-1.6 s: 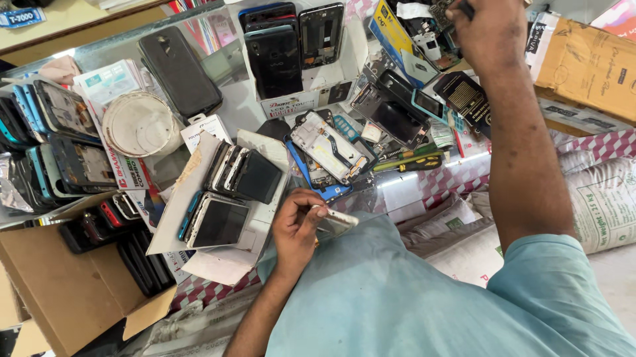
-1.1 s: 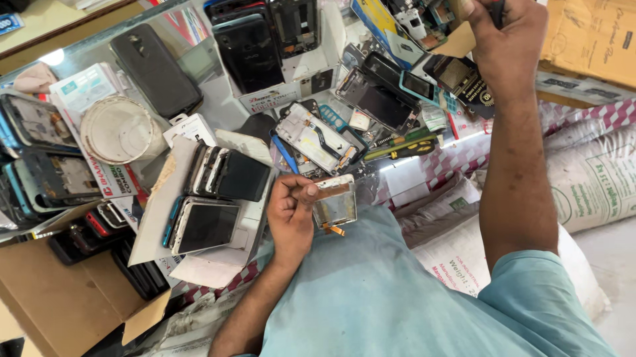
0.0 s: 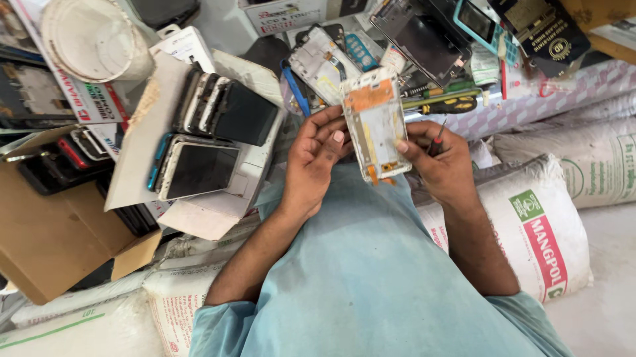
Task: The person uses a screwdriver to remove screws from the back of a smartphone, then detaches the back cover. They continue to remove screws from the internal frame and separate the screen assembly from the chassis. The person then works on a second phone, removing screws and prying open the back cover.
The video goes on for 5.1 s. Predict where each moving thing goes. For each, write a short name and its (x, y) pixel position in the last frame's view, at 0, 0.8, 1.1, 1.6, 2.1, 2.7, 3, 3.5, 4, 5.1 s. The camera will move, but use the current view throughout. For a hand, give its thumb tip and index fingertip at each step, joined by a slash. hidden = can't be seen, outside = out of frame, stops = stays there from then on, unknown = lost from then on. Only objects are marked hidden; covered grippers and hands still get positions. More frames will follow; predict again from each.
white phone screen assembly with copper patch: (376, 125) (362, 115) (365, 119) (371, 123) (368, 125) (427, 164) (421, 167) (400, 157) (391, 163) (362, 166)
small screwdriver with red cap: (437, 141) (419, 169) (408, 180) (416, 173) (420, 160) (484, 139) (477, 135) (438, 117) (443, 151) (409, 203)
left hand: (338, 134)/(341, 112) (354, 148)/(347, 123) (356, 150)/(349, 125) (356, 150)/(351, 129) (360, 146)/(357, 115) (409, 165)/(407, 141) (406, 168)/(403, 150) (388, 147)/(381, 138) (385, 145)/(385, 131) (383, 214)/(382, 136)
right hand: (401, 145)/(399, 135) (389, 168)/(391, 140) (387, 167)/(380, 154) (386, 170)/(387, 154) (387, 153)/(390, 153) (446, 156)/(435, 154) (437, 159)/(427, 159) (419, 133)/(402, 129) (403, 157)/(401, 150) (367, 173)/(382, 168)

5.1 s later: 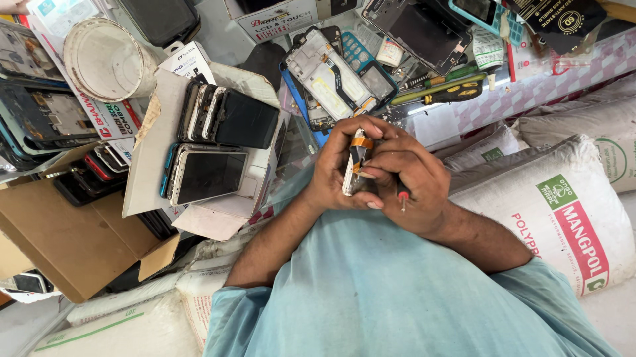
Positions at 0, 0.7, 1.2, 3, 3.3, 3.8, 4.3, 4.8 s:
white phone screen assembly with copper patch: (356, 164) (346, 152) (401, 11) hidden hidden hidden hidden hidden
small screwdriver with red cap: (403, 196) (435, 145) (521, 29) outside (413, 124) (370, 141) hidden hidden
left hand: (380, 209)/(375, 132) (315, 206)/(319, 112) (369, 137)/(348, 89) (347, 136)/(334, 107) (354, 140)/(339, 110) (357, 137)/(344, 117) (354, 142)/(346, 121) (351, 141)/(346, 121)
right hand: (362, 170)/(374, 164) (396, 157)/(400, 135) outside outside (406, 136)/(395, 103) (379, 149)/(369, 128) (380, 141)/(371, 126) (379, 119)/(374, 120)

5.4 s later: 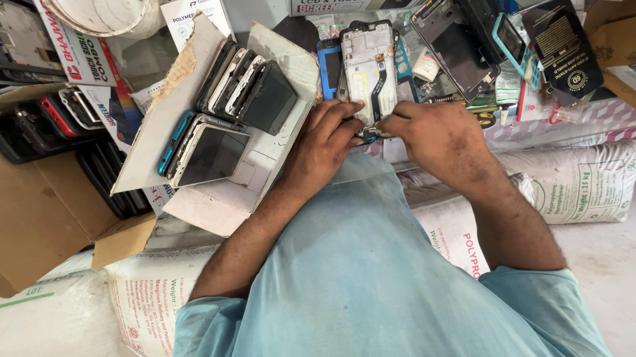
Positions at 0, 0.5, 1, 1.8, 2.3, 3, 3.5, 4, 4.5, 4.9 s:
small screwdriver with red cap: hidden hidden (387, 131) (375, 139) (382, 144) (393, 152) (406, 159) (385, 169) (373, 153) (391, 183)
silver phone frame with black ribbon cable: (370, 75) (376, 76) (377, 76) (375, 74) (390, 81) (405, 98) (419, 109) (390, 127) (398, 106) (392, 113)
left hand: (356, 142)/(361, 124) (356, 142)/(363, 124) (357, 141)/(362, 125) (366, 145)/(358, 108) (349, 108)/(346, 77) (353, 123)/(361, 106) (366, 136)/(365, 116) (353, 145)/(381, 112) (358, 118)/(402, 104) (349, 119)/(399, 116)
right hand: (409, 133)/(387, 129) (405, 134)/(384, 129) (407, 129)/(386, 123) (384, 145)/(375, 130) (382, 138)/(366, 129) (391, 166)/(372, 147) (395, 172)/(385, 157) (385, 184)/(367, 168) (389, 171)/(377, 155) (379, 191)/(373, 165)

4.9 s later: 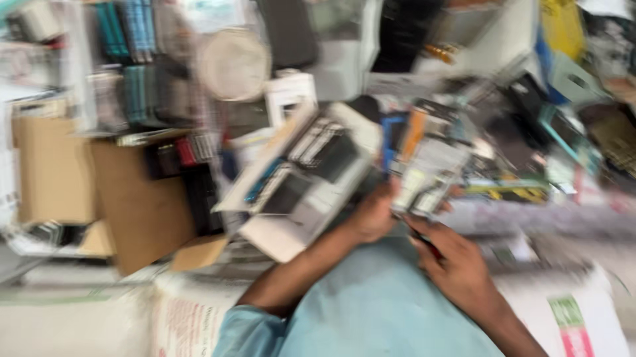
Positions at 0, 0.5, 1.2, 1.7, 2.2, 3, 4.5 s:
small screwdriver with red cap: (425, 241) (393, 208) (394, 210) (413, 226) (419, 231) (393, 212) (394, 215)
silver phone frame with black ribbon cable: (429, 178) (412, 158) (415, 164) (411, 162) (417, 168) (417, 166) (413, 165)
left hand: (391, 179)/(437, 181) (377, 163)/(426, 158) (379, 169)/(426, 165) (375, 169)/(423, 167) (379, 173)/(426, 171) (377, 171)/(425, 170) (373, 173)/(427, 175)
right hand: (413, 247)/(409, 222) (407, 236)/(397, 212) (406, 228)/(400, 213) (394, 220)/(401, 215) (400, 224)/(405, 219) (397, 221)/(400, 211) (398, 225)/(400, 215)

